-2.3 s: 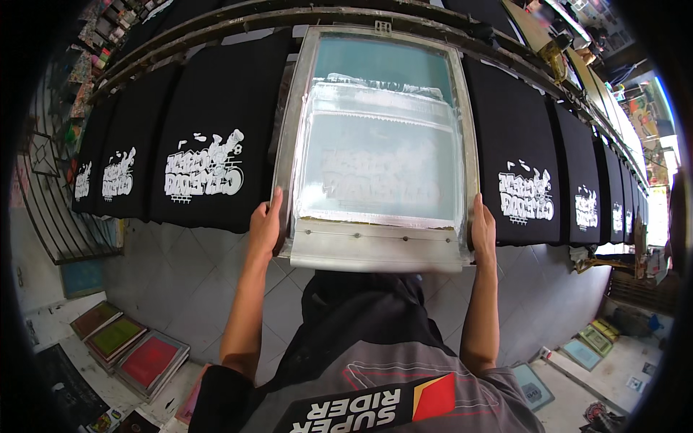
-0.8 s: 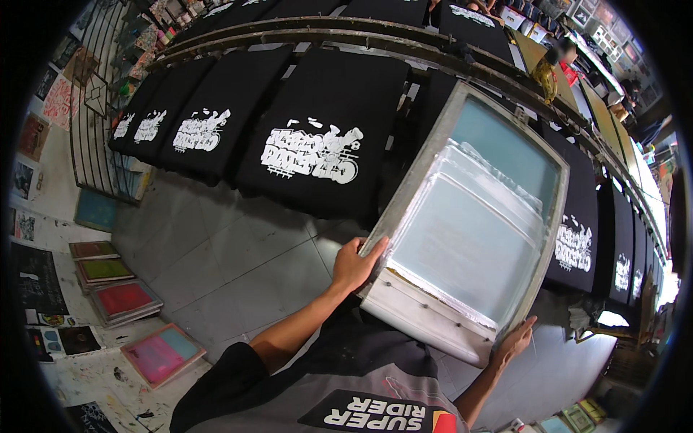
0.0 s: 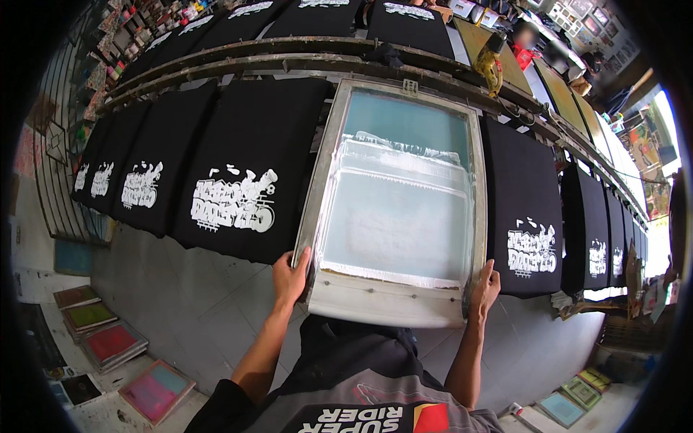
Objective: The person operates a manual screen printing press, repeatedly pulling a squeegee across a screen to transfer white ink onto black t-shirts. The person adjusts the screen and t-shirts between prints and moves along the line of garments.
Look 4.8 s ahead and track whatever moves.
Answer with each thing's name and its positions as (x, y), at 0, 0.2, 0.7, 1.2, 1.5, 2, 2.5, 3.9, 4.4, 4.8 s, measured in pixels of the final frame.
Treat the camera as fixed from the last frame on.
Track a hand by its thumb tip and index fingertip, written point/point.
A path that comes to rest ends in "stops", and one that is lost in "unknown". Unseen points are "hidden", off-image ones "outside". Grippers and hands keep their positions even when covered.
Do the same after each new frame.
wide aluminium squeegee: (387, 302) (394, 295) (388, 291) (387, 288) (392, 286) (395, 272) (400, 282) (400, 288) (399, 253) (411, 216)
left hand: (308, 247)/(302, 253) (313, 242)/(305, 249) (317, 242)/(312, 245) (304, 238)/(302, 240) (341, 262)/(328, 244) (344, 273)/(347, 259) (338, 276)/(350, 268) (341, 285)/(354, 270) (347, 248)/(358, 234) (357, 216)/(350, 204)
right hand: (492, 259)/(482, 271) (494, 254)/(485, 266) (489, 252)/(481, 263) (439, 313)/(446, 285) (443, 310)/(438, 290) (452, 283)/(453, 271) (456, 287)/(455, 283) (455, 297)/(454, 286) (457, 263)/(454, 252) (463, 233)/(466, 222)

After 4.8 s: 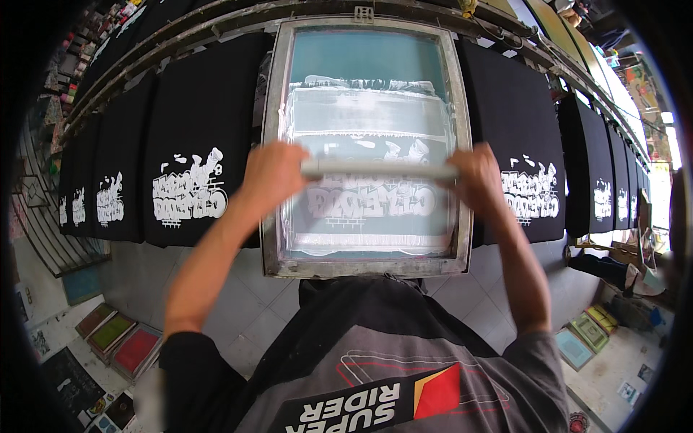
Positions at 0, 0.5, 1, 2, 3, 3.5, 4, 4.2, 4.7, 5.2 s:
metal-framed printing screen with teal mesh: (367, 141) (367, 141) (367, 141) (367, 144) (440, 161) (519, 196) (512, 164) (514, 161) (514, 161) (513, 152)
wide aluminium squeegee: (377, 170) (369, 264) (373, 110) (366, 260) (424, 283) (499, 291) (508, 262) (511, 256) (513, 257) (509, 249)
left hand: (311, 182)/(302, 169) (310, 268)/(318, 253) (315, 129)/(304, 116) (260, 240)/(265, 255) (336, 233)/(330, 236) (455, 250)/(439, 252) (451, 234)/(436, 240) (453, 223)/(438, 231) (454, 230)/(441, 240) (449, 215)/(434, 230)
right hand: (443, 183)/(446, 170) (435, 262)/(430, 253) (431, 130)/(433, 111) (468, 236)/(470, 232) (531, 248)/(512, 256) (572, 268)/(559, 274) (572, 229)/(560, 232) (573, 220)/(562, 226) (572, 217)/(563, 222) (567, 216)/(560, 219)

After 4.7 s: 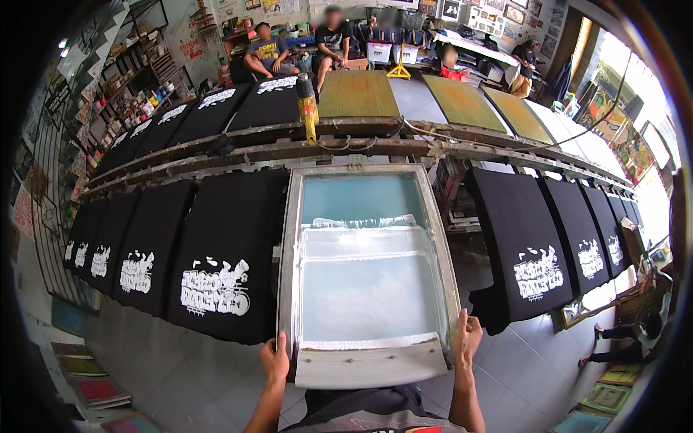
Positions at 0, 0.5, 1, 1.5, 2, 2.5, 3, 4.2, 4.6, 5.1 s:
wide aluminium squeegee: (370, 365) (363, 356) (363, 358) (363, 355) (364, 343) (367, 338) (368, 232) (366, 363) (368, 261) (367, 368)
left hand: (281, 332)/(283, 342) (278, 319)/(276, 333) (280, 321)/(281, 333) (256, 328)/(263, 322) (325, 355)/(319, 334) (312, 345)/(321, 332) (324, 237)/(320, 228) (312, 363)/(320, 352) (323, 265)/(320, 256) (310, 373)/(321, 360)
right hand: (463, 310)/(460, 319) (456, 311)/(453, 317) (450, 313)/(454, 312) (405, 376)/(406, 346) (410, 354)/(407, 336) (422, 338)/(421, 332) (417, 238)/(415, 229) (425, 359)/(421, 351) (420, 267)/(416, 253) (429, 365)/(422, 354)

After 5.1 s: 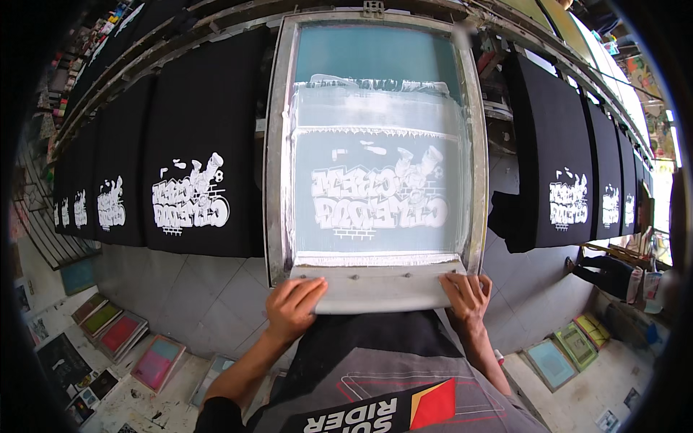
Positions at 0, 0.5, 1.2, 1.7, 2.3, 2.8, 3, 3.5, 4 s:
metal-framed printing screen with teal mesh: (376, 143) (376, 143) (376, 143) (376, 143) (384, 140) (448, 180) (510, 213) (559, 218) (566, 176)
wide aluminium squeegee: (379, 289) (381, 208) (381, 269) (374, 268) (376, 261) (417, 296) (469, 308) (528, 294) (549, 252)
left hand: (310, 297)/(324, 281) (310, 219)/(323, 202) (313, 283)/(327, 266) (278, 259)/(263, 247) (260, 214)/(266, 244) (320, 258)/(311, 266) (400, 275)/(386, 286) (480, 268)/(466, 285) (509, 227)/(494, 238)
right hand: (450, 290)/(445, 276) (452, 216)/(447, 201) (446, 279)/(440, 262) (462, 265)/(483, 246) (483, 212)/(479, 212) (520, 263)/(508, 263) (550, 280)/(537, 281) (586, 268)/(573, 270) (596, 222)/(585, 227)

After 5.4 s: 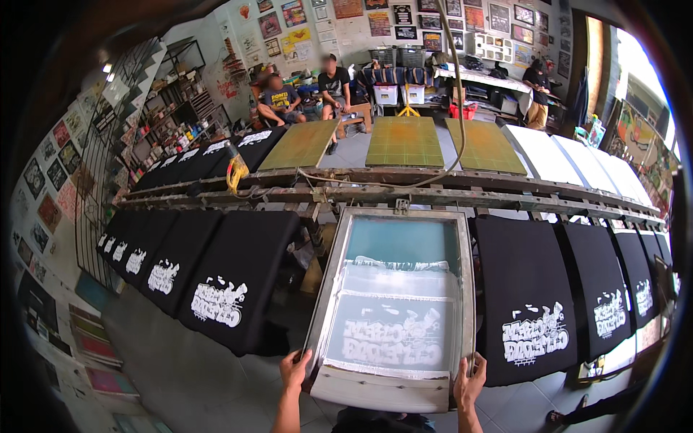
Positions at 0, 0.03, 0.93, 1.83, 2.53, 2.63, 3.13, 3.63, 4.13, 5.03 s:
wide aluminium squeegee: (381, 391) (380, 391) (381, 388) (386, 376) (388, 376) (388, 377) (386, 367) (399, 288) (385, 390) (400, 290)
left hand: (308, 351)/(304, 352) (309, 350)/(305, 351) (312, 372)/(314, 377) (348, 385)/(347, 363) (343, 382)/(342, 369) (339, 378)/(343, 366) (333, 362)/(343, 353) (357, 284)/(358, 276) (331, 390)/(343, 377) (359, 294)/(348, 281)
right hand: (461, 359)/(474, 354) (462, 360)/(475, 354) (495, 364)/(483, 367) (436, 390)/(436, 377) (443, 384)/(441, 376) (441, 386)/(440, 375) (443, 368)/(442, 365) (448, 292)/(445, 285) (442, 394)/(439, 388) (446, 298)/(450, 285)

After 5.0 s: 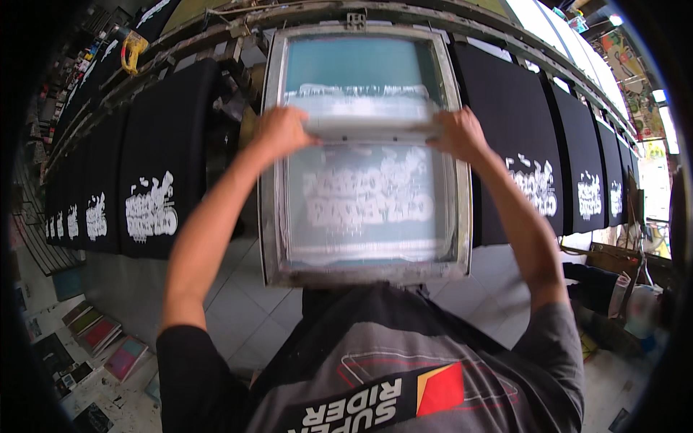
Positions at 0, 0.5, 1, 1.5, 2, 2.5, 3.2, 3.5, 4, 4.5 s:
metal-framed printing screen with teal mesh: (364, 149) (364, 149) (364, 149) (364, 149) (364, 149) (365, 154) (459, 180) (514, 211) (521, 198) (515, 168)
wide aluminium squeegee: (371, 130) (373, 282) (371, 182) (371, 243) (368, 267) (371, 266) (439, 299) (485, 310) (511, 294) (520, 262)
left hand: (317, 142)/(299, 127) (317, 295)/(319, 278) (300, 189)/(315, 174) (312, 257)/(312, 238) (281, 259)/(265, 249) (255, 230)/(252, 265) (361, 252)/(353, 255) (439, 268)/(421, 273) (459, 263)/(445, 268) (455, 235)/(439, 241)
right hand: (431, 140)/(436, 124) (439, 285)/(436, 272) (436, 189)/(433, 172) (438, 245)/(433, 235) (457, 261)/(473, 236) (482, 213)/(471, 219) (534, 262)/(521, 270) (562, 286)/(549, 293) (574, 256)/(563, 266) (575, 218)/(563, 229)

